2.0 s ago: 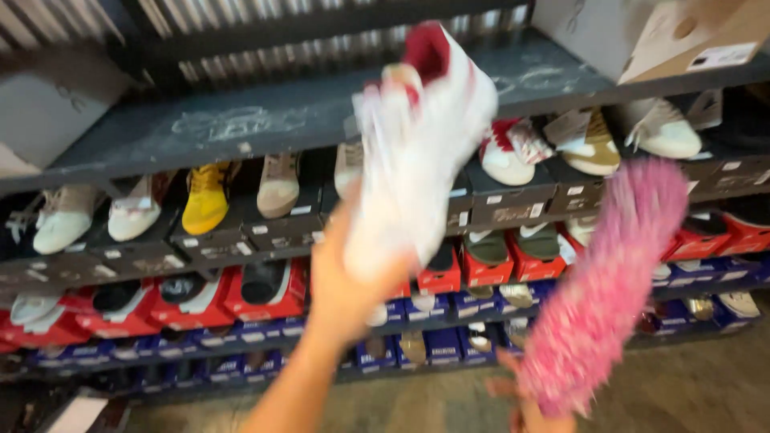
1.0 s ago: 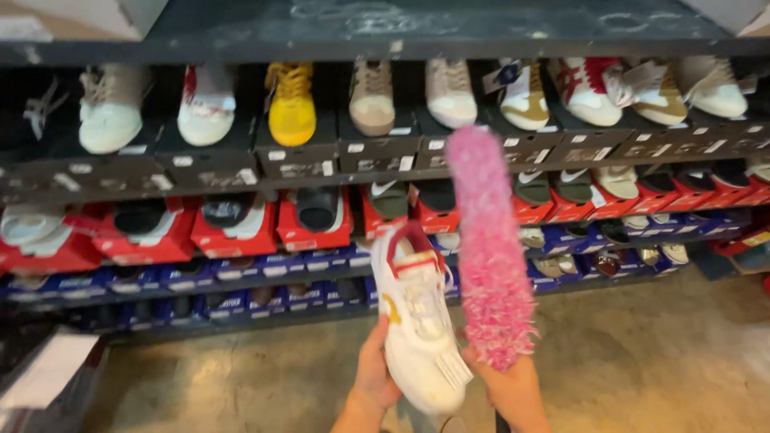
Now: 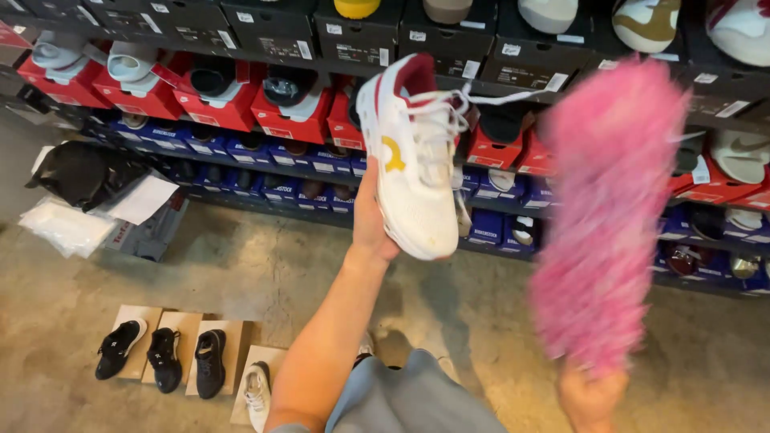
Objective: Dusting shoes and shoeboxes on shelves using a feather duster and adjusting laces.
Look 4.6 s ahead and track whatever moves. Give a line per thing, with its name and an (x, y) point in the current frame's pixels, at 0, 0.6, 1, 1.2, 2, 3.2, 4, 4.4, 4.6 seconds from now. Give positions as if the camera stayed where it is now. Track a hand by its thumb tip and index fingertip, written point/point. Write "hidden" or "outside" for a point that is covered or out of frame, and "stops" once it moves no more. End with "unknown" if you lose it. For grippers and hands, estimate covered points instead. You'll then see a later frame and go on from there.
white sneaker with red trim: (411, 156) (421, 176) (438, 151) (439, 147) (420, 184) (404, 242) (370, 192) (375, 206) (378, 176)
pink feather duster: (605, 223) (531, 221) (511, 230) (501, 237) (614, 126) (453, 166) (449, 233) (467, 193) (412, 243)
left hand: (371, 162)/(408, 143) (417, 202)/(407, 169) (415, 213)/(399, 161) (422, 214)/(399, 153) (394, 244)/(386, 178) (415, 244)/(406, 218) (347, 208)/(386, 195) (354, 199)/(394, 187) (340, 210)/(394, 198)
right hand: (568, 351)/(566, 335) (600, 321)/(601, 305) (616, 297)/(617, 263) (631, 281)/(632, 243) (672, 239)/(674, 203) (453, 267)/(454, 261) (535, 293)/(528, 268) (540, 282)/(538, 261) (523, 292)/(520, 274)

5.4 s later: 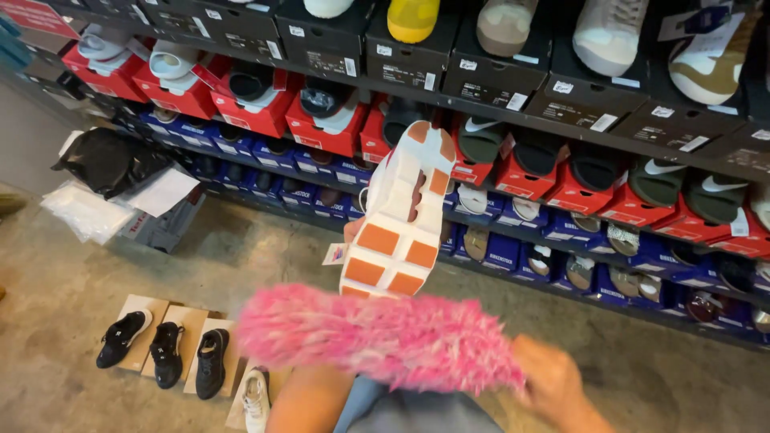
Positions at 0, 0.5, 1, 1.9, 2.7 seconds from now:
white sneaker with red trim: (399, 214) (413, 204) (417, 221) (367, 177) (439, 265)
pink feather duster: (391, 339) (436, 290) (492, 222) (503, 279) (565, 227)
left hand: (364, 228)/(416, 208) (368, 221)/(414, 210) (400, 211)/(429, 209) (381, 179)/(354, 165) (422, 265)/(450, 246)
right hand: (504, 361)/(503, 343) (534, 331)/(535, 317) (523, 322)/(516, 326) (587, 355)/(592, 331) (609, 328)/(613, 310)

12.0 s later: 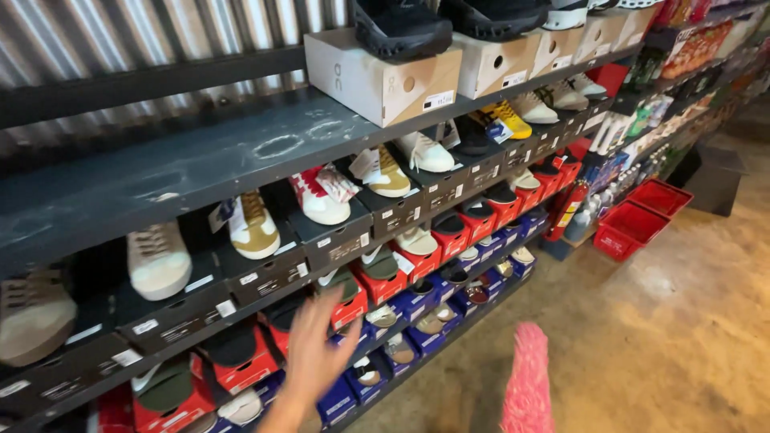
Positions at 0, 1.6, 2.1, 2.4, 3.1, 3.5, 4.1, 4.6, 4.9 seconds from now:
pink feather duster: hidden hidden hidden hidden (545, 152) (522, 223) (636, 247) outside outside
tan and white shoebox: (383, 77) (383, 77) (377, 74) (376, 75) (371, 94) (370, 104) (405, 301) (385, 382) (393, 405)
black sneaker: (401, 26) (349, 75) (352, 76) (352, 76) (352, 76) (352, 76) (352, 76) hidden hidden
left hand: (357, 323)/(340, 288) (380, 129)/(357, 81) (414, 130)/(413, 53) (402, 124)/(415, 54) (425, 68)/(411, 74) (423, 117)/(406, 122) (384, 384)/(384, 353) outside outside

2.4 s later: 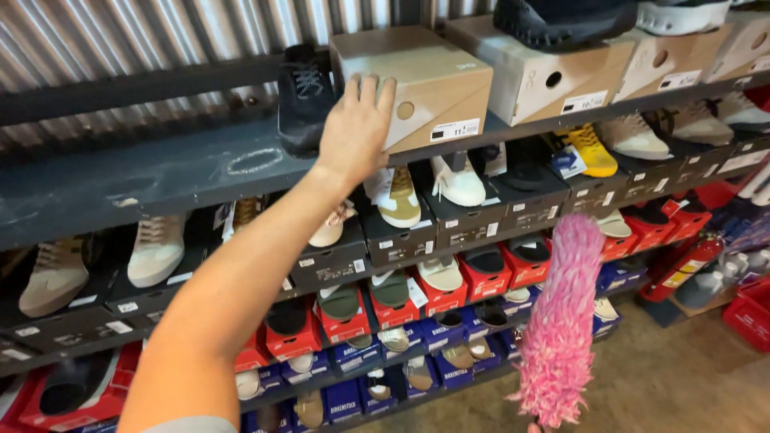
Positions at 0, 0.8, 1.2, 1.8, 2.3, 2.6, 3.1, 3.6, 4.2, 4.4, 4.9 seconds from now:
pink feather duster: hidden (572, 214) (549, 289) (690, 376) outside outside outside outside (445, 387) (412, 388) outside
tan and white shoebox: (411, 87) (399, 108) (397, 118) (391, 337) (351, 415) outside outside outside outside outside (339, 378)
left hand: (377, 156)/(388, 80) (367, 104)/(386, 101) (371, 158)/(377, 156) outside/(312, 400) outside outside outside outside outside outside outside

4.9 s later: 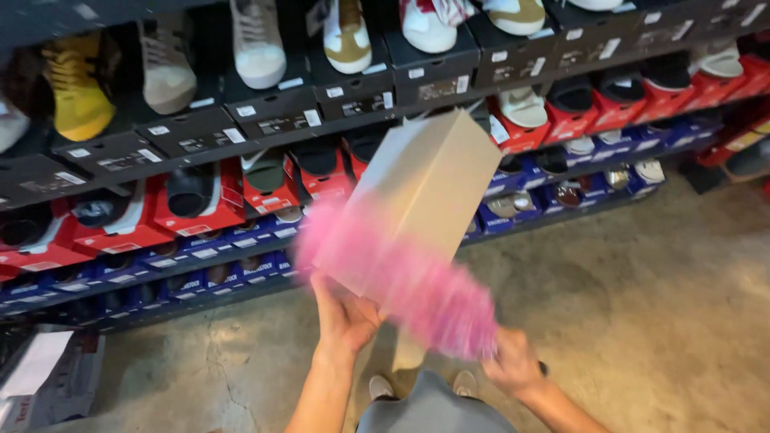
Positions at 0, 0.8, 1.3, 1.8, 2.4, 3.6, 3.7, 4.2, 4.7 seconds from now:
pink feather duster: (403, 283) (415, 278) (565, 214) (537, 187) (471, 219) (520, 306) (522, 254) (530, 281) (562, 188)
tan and white shoebox: (421, 204) (427, 201) (468, 225) (462, 242) (396, 211) (420, 235) (423, 245) (444, 265) (474, 292)
left hand: (322, 263)/(372, 256) (328, 268)/(379, 257) (411, 297)/(397, 266) (403, 279)/(405, 251) (338, 224)/(379, 215) (350, 295)/(368, 258) (351, 300)/(369, 261) (364, 314)/(386, 274) (388, 343)/(397, 268)
right hand: (487, 331)/(479, 319) (501, 320)/(504, 303) (531, 278)/(500, 266) (533, 253)/(516, 255) (503, 326)/(502, 314) (547, 302)/(536, 285) (545, 287)/(539, 271) (546, 286)/(543, 277) (649, 221)/(649, 199)

